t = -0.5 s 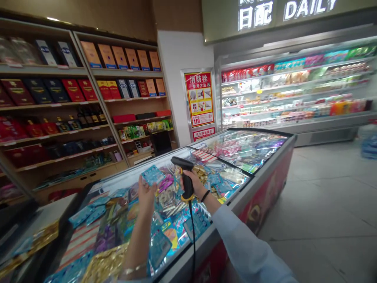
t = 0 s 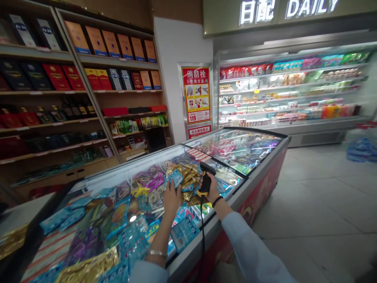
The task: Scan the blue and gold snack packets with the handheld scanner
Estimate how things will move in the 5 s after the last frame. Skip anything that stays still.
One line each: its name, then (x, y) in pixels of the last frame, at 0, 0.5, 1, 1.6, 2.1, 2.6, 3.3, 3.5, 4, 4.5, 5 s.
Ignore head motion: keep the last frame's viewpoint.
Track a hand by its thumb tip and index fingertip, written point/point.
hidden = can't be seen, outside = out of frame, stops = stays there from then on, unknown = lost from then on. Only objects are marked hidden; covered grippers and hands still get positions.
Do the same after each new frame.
black and yellow handheld barcode scanner: (206, 178) (206, 179) (205, 178) (207, 177) (152, 185) (122, 213) (120, 217) (120, 216) (119, 219) stops
blue snack packet: (175, 178) (184, 179) stops
blue snack packet: hidden hidden hidden hidden hidden (49, 226) (49, 226) (49, 226) (47, 241) (42, 242) (40, 245)
left hand: (178, 186)/(173, 179) (191, 192)/(178, 179) (188, 189)/(183, 176) (181, 184)/(175, 175) (79, 214)/(77, 207) (77, 234)/(76, 228) (72, 230)/(68, 227) (70, 225)/(70, 229) (59, 235)/(52, 249) (77, 229)/(54, 244) (79, 238)/(61, 247)
right hand: (202, 174)/(200, 171) (201, 170)/(199, 168) (206, 170)/(203, 175) (208, 172)/(206, 175) (149, 179)/(149, 184) (116, 206)/(119, 216) (113, 210)/(117, 217) (112, 210)/(117, 218) (111, 213)/(115, 220) stops

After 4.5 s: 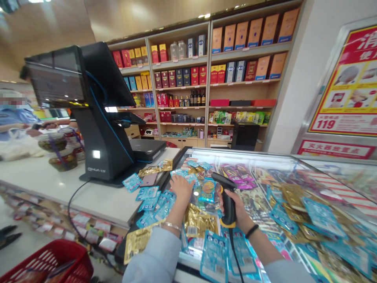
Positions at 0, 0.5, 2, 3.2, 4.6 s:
black and yellow handheld barcode scanner: (227, 199) (227, 198) (236, 195) outside (256, 200)
blue snack packet: (180, 174) (178, 174) (197, 171) (290, 207) (283, 213)
left hand: (193, 180)/(182, 179) (191, 185)/(183, 183) (196, 174)/(195, 172) (302, 224)/(294, 202) (178, 173)/(177, 168)
right hand: (224, 189)/(222, 197) (224, 190)/(222, 196) (235, 183)/(229, 189) outside (255, 187)/(249, 196)

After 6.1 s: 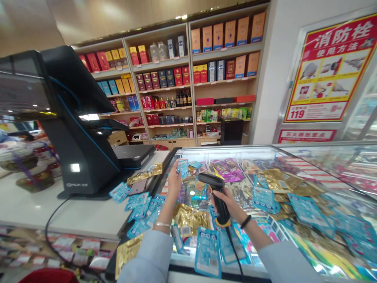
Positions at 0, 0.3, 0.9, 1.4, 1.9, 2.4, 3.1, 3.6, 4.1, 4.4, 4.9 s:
black and yellow handheld barcode scanner: (219, 198) (219, 198) (220, 197) (228, 192) (323, 197) (359, 232) (361, 229) outside (278, 197) (227, 186) (209, 194)
blue snack packet: (183, 168) (183, 168) (184, 168) (175, 172) (240, 172) (279, 201) (293, 209) (284, 211) hidden hidden hidden
left hand: (180, 173)/(178, 160) (180, 173)/(178, 160) (180, 173)/(177, 160) (174, 171)/(171, 166) (254, 185)/(240, 168) (288, 212)/(269, 189) (301, 228)/(279, 193) (294, 218)/(277, 189) (203, 182)/(203, 172) (174, 177)/(174, 172) (176, 181)/(169, 175)
right hand: (213, 190)/(212, 194) (214, 189)/(214, 192) (215, 189)/(215, 192) (226, 179)/(222, 186) (322, 188)/(307, 188) (357, 217)/(344, 219) (361, 219)/(346, 219) outside/(363, 224) (275, 187)/(268, 188) (223, 178)/(223, 186) (205, 187)/(205, 192)

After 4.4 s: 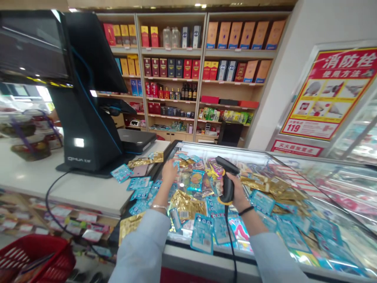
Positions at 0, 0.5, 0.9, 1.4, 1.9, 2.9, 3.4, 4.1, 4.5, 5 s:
black and yellow handheld barcode scanner: (227, 181) (209, 185) (209, 188) (207, 189) (210, 190) (244, 189) (326, 231) (342, 248) (332, 247) (230, 186)
blue snack packet: (176, 164) (175, 166) (175, 167) (175, 159) (178, 156) (189, 164) (265, 204) (273, 217) (266, 208) hidden
left hand: (175, 167)/(175, 162) (176, 171)/(170, 164) (177, 173)/(173, 165) (176, 165)/(174, 155) (177, 164)/(177, 153) (192, 169)/(190, 159) (258, 204)/(258, 185) (279, 230)/(272, 207) (267, 211)/(262, 197) (180, 171)/(177, 164)
right hand: (226, 173)/(223, 180) (207, 179)/(205, 183) (206, 180)/(204, 184) (204, 182)/(202, 183) (206, 183)/(205, 188) (243, 180)/(237, 183) (327, 220)/(317, 224) (347, 237)/(337, 237) (331, 233)/(320, 229) (228, 178)/(225, 185)

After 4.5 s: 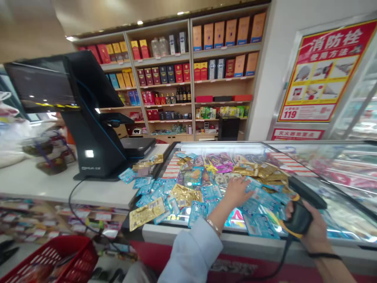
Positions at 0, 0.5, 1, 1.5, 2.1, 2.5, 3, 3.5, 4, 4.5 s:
black and yellow handheld barcode scanner: (302, 210) (217, 173) (203, 176) (207, 176) (205, 176) (204, 176) (204, 176) (206, 176) (226, 171) (296, 196)
gold snack packet: hidden hidden hidden (185, 161) (175, 164) (178, 163) (177, 158) (172, 157) (176, 148) (239, 168)
left hand: (254, 191)/(250, 180) (178, 168)/(176, 162) (181, 165)/(181, 164) (184, 171)/(187, 167) (169, 162)/(167, 162) (174, 167)/(172, 162) (170, 159)/(169, 153) (170, 158)/(164, 152) (172, 152)/(171, 153) (238, 167)/(237, 169)
right hand: (300, 199)/(294, 198) (215, 166)/(214, 173) (201, 169)/(200, 176) (204, 168)/(203, 174) (203, 168)/(202, 175) (201, 169)/(201, 174) (200, 170)/(201, 175) (203, 170)/(202, 173) (224, 161)/(221, 165) (298, 186)/(290, 189)

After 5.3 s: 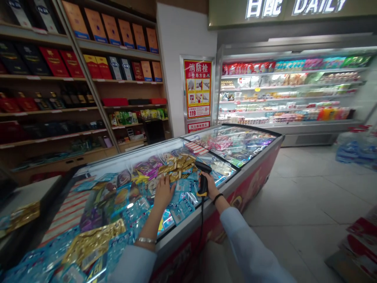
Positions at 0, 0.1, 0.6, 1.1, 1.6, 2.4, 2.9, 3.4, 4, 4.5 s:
black and yellow handheld barcode scanner: (203, 178) (202, 179) (180, 176) (120, 193) (113, 208) (111, 211) (108, 216) (110, 213) (176, 175) hidden
gold snack packet: (169, 177) (169, 178) (161, 183) stops
blue snack packet: hidden hidden hidden hidden (67, 245) (52, 207) (51, 205) (62, 210) (122, 177) (177, 176)
left hand: (173, 183)/(168, 176) (174, 184)/(169, 176) (125, 185)/(122, 179) (86, 209)/(84, 208) (60, 254)/(54, 245) (43, 212)/(39, 209) (43, 212)/(41, 209) (52, 214)/(44, 208) (117, 181)/(116, 176) (178, 177)/(180, 176)
right hand: (202, 172)/(200, 175) (201, 172)/(200, 176) (178, 173)/(177, 176) (114, 188)/(118, 193) (106, 202)/(107, 206) (101, 206)/(106, 209) (97, 212)/(104, 213) (98, 209)/(103, 211) (173, 170)/(172, 173) unknown

